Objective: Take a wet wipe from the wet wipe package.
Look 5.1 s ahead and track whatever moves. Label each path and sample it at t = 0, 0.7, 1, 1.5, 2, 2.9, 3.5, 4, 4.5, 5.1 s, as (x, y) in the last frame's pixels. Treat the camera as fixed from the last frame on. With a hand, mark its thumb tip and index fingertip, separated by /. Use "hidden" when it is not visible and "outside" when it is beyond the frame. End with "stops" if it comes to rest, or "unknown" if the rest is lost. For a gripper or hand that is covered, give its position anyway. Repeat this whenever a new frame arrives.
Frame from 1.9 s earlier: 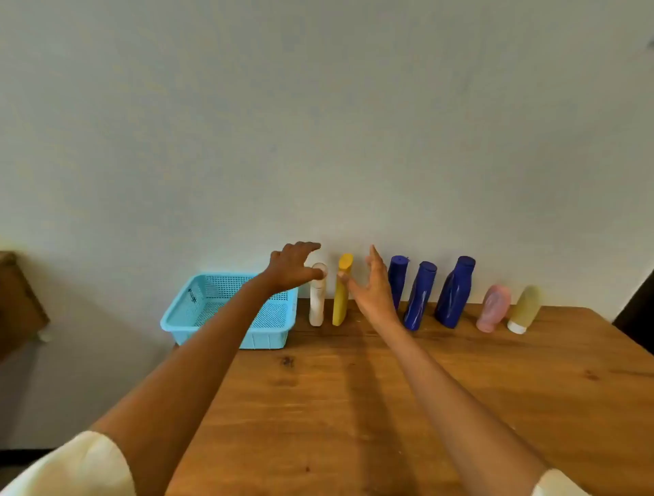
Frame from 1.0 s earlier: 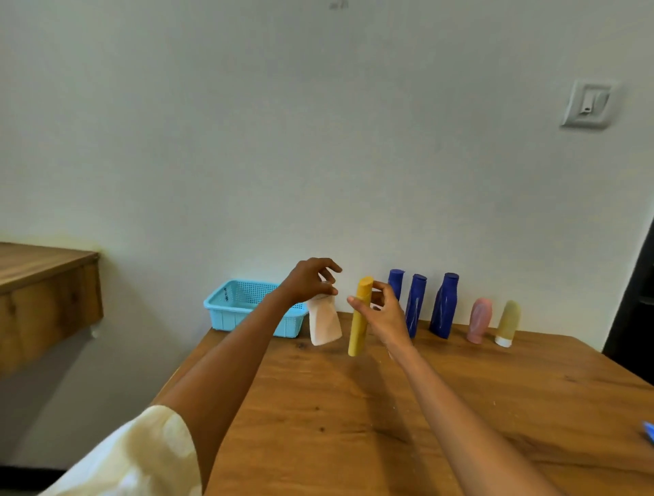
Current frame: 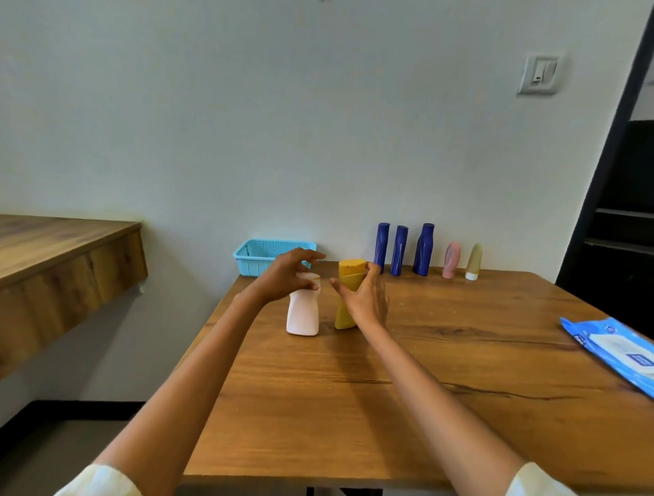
blue wet wipe package: (618, 351) (618, 351) (625, 363) (552, 352) (532, 355) (545, 363) (546, 365) (540, 363) (540, 360) (545, 359)
white wet wipe: hidden hidden hidden hidden hidden hidden hidden (545, 326) (531, 320) (486, 345)
left hand: (316, 287)/(322, 257) (452, 309)/(460, 297) (549, 361)/(538, 341) (572, 349)/(555, 325) (578, 369)/(523, 315) (526, 337)/(504, 312) (558, 340)/(543, 336) (531, 313)/(540, 318) (515, 285)/(524, 288) (514, 323)/(501, 319)
right hand: (330, 277)/(367, 262) (452, 306)/(453, 295) (596, 343)/(600, 332) (582, 348)/(605, 346) (548, 330)/(563, 340) (568, 341)/(586, 346) (569, 335)/(565, 339) (556, 352)/(552, 340) (549, 342)/(560, 348) (547, 340)/(568, 344)

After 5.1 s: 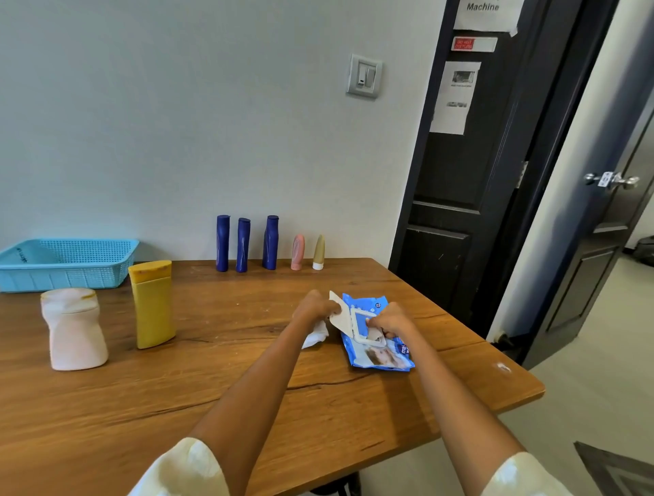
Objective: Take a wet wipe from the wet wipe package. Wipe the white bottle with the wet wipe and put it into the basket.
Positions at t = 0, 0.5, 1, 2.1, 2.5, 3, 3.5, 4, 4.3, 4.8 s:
white bottle: (75, 329) (75, 329) (75, 329) (75, 329) (75, 329) (75, 329) (75, 329) (75, 329) (68, 333) (40, 321)
blue wet wipe package: (374, 334) (367, 330) (362, 330) (353, 321) (380, 317) (395, 324) stops
white wet wipe: (316, 334) (317, 339) (315, 340) (316, 332) (324, 318) (341, 310) (256, 311) (119, 280) (103, 269) (73, 295)
left hand: (338, 310)/(330, 308) (332, 302)/(326, 303) (332, 291)/(326, 304) (316, 302)/(314, 298) (321, 305)/(325, 297) (336, 297)/(337, 288) (230, 284)/(238, 289) (57, 288)/(37, 264) (76, 303)/(56, 294) (41, 277)/(42, 283)
right hand: (365, 321)/(378, 323) (363, 315)/(365, 318) (357, 312)/(362, 325) (346, 316)/(355, 319) (375, 321)/(380, 314) (349, 283)/(348, 295) (252, 297)/(258, 299) (132, 272)/(139, 266) (123, 268)/(136, 252) (72, 294)/(78, 274)

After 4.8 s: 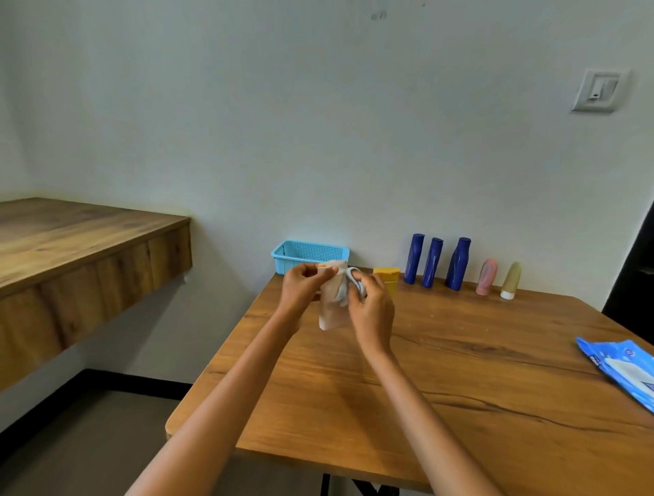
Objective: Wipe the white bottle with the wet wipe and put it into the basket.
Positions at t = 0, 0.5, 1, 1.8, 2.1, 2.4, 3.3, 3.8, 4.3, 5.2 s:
white bottle: (332, 297) (342, 287) (346, 271) (340, 277) (342, 287) (342, 289) (337, 293) (351, 251) (365, 247) (338, 215)
white wet wipe: (349, 283) (355, 264) (344, 255) (344, 251) (347, 264) (343, 278) (334, 286) (348, 221) (362, 218) (345, 221)
left hand: (334, 268)/(328, 271) (335, 266)/(341, 263) (346, 256)/(354, 250) (341, 260)/(353, 254) (336, 268)/(347, 261) (341, 268)/(353, 264) (332, 270)/(344, 263) (347, 229)/(356, 228) (368, 222)/(373, 228) (328, 192)/(344, 195)
right hand: (350, 282)/(353, 269) (354, 263)/(355, 250) (346, 266)/(344, 255) (340, 277)/(337, 256) (348, 275)/(349, 262) (333, 283)/(337, 251) (333, 291)/(334, 258) (352, 220)/(355, 213) (360, 226)/(363, 211) (345, 216)/(344, 213)

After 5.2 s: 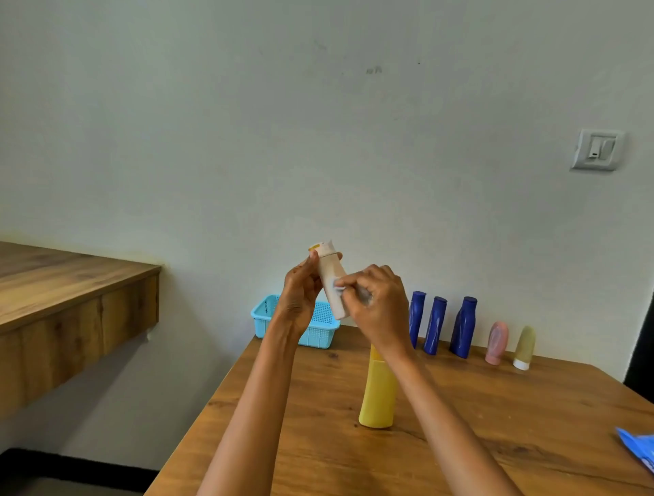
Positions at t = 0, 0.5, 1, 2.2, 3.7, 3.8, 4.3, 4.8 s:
white bottle: (333, 281) (329, 279) (315, 273) (330, 277) (331, 276) (332, 277) (333, 276) (327, 275)
white wet wipe: (340, 286) (334, 282) (318, 280) (350, 293) (335, 283) (342, 294) (343, 295) (327, 278)
left hand: (320, 252)/(340, 255) (322, 249)/(333, 255) (303, 243)/(316, 244) (311, 245)/(337, 246) (316, 243)/(336, 247) (316, 243)/(337, 247) (320, 244)/(336, 247) (313, 243)/(329, 247)
right hand: (341, 282)/(340, 277) (338, 273)/(339, 275) (324, 266)/(320, 275) (346, 287)/(339, 284) (339, 279)/(326, 274) (342, 285)/(331, 284) (345, 281)/(334, 285) (329, 277)/(322, 270)

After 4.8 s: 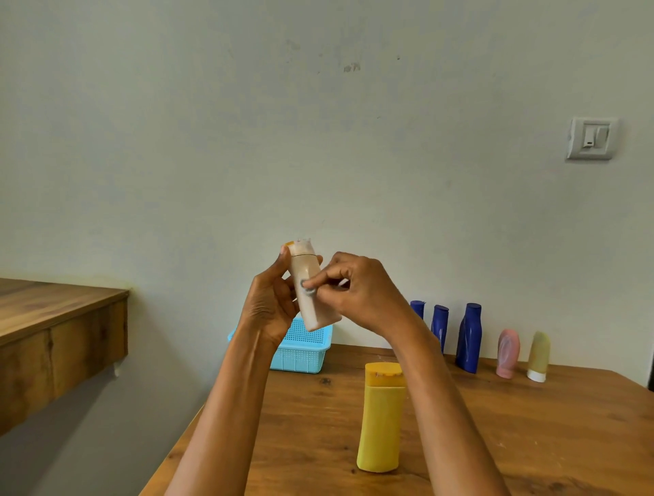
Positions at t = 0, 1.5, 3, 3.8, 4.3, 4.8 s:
white bottle: (310, 285) (307, 287) (294, 285) (291, 285) (285, 281) (275, 277)
white wet wipe: (309, 288) (301, 257) (293, 287) (288, 272) (321, 307) (318, 301)
left hand: (290, 248)/(310, 252) (286, 251)/(307, 255) (277, 248)/(291, 260) (274, 246)/(291, 255) (260, 247)/(277, 250) (245, 246)/(267, 247)
right hand: (310, 287)/(302, 279) (310, 269)/(298, 243) (297, 288)/(286, 277) (300, 272)/(284, 255) (323, 289)/(308, 291) (320, 278)/(307, 280)

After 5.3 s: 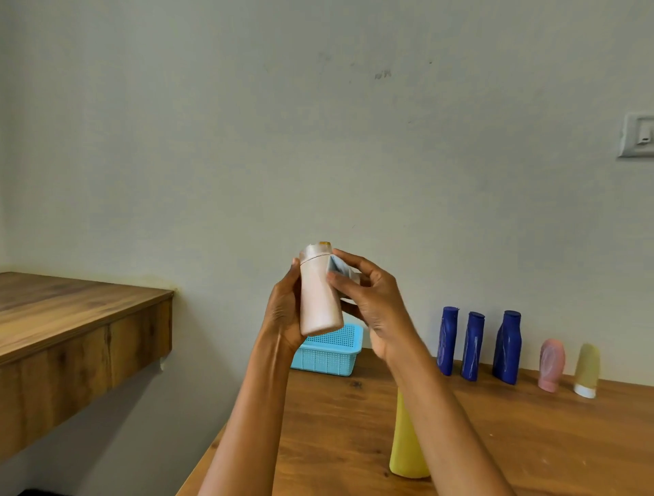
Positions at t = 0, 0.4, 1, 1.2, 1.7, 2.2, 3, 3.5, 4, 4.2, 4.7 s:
white bottle: (319, 290) (340, 288) (334, 293) (336, 297) (347, 293) (335, 291) (328, 283) (323, 276) (320, 277) (332, 278) (328, 277)
white wet wipe: (342, 269) (359, 265) (346, 264) (357, 264) (353, 257) (350, 282) (331, 270) (336, 272) (337, 289) (353, 270) (349, 278)
left hand: (302, 257)/(328, 264) (318, 257)/(321, 253) (330, 264)/(337, 256) (332, 270)/(343, 261) (340, 271)/(348, 258) (335, 269)/(329, 246) (323, 262)/(317, 237) (313, 255)/(314, 239) (306, 252)/(313, 239) (313, 256)/(322, 239) (311, 250)/(316, 246)
right hand: (328, 272)/(335, 250) (346, 259)/(358, 245) (336, 262)/(343, 252) (346, 259)/(351, 255) (352, 257)/(355, 248) (335, 268)/(343, 271) (325, 281)/(328, 260) (332, 281)/(331, 270) (333, 285)/(325, 282) (348, 268)/(344, 258) (343, 274)/(334, 267)

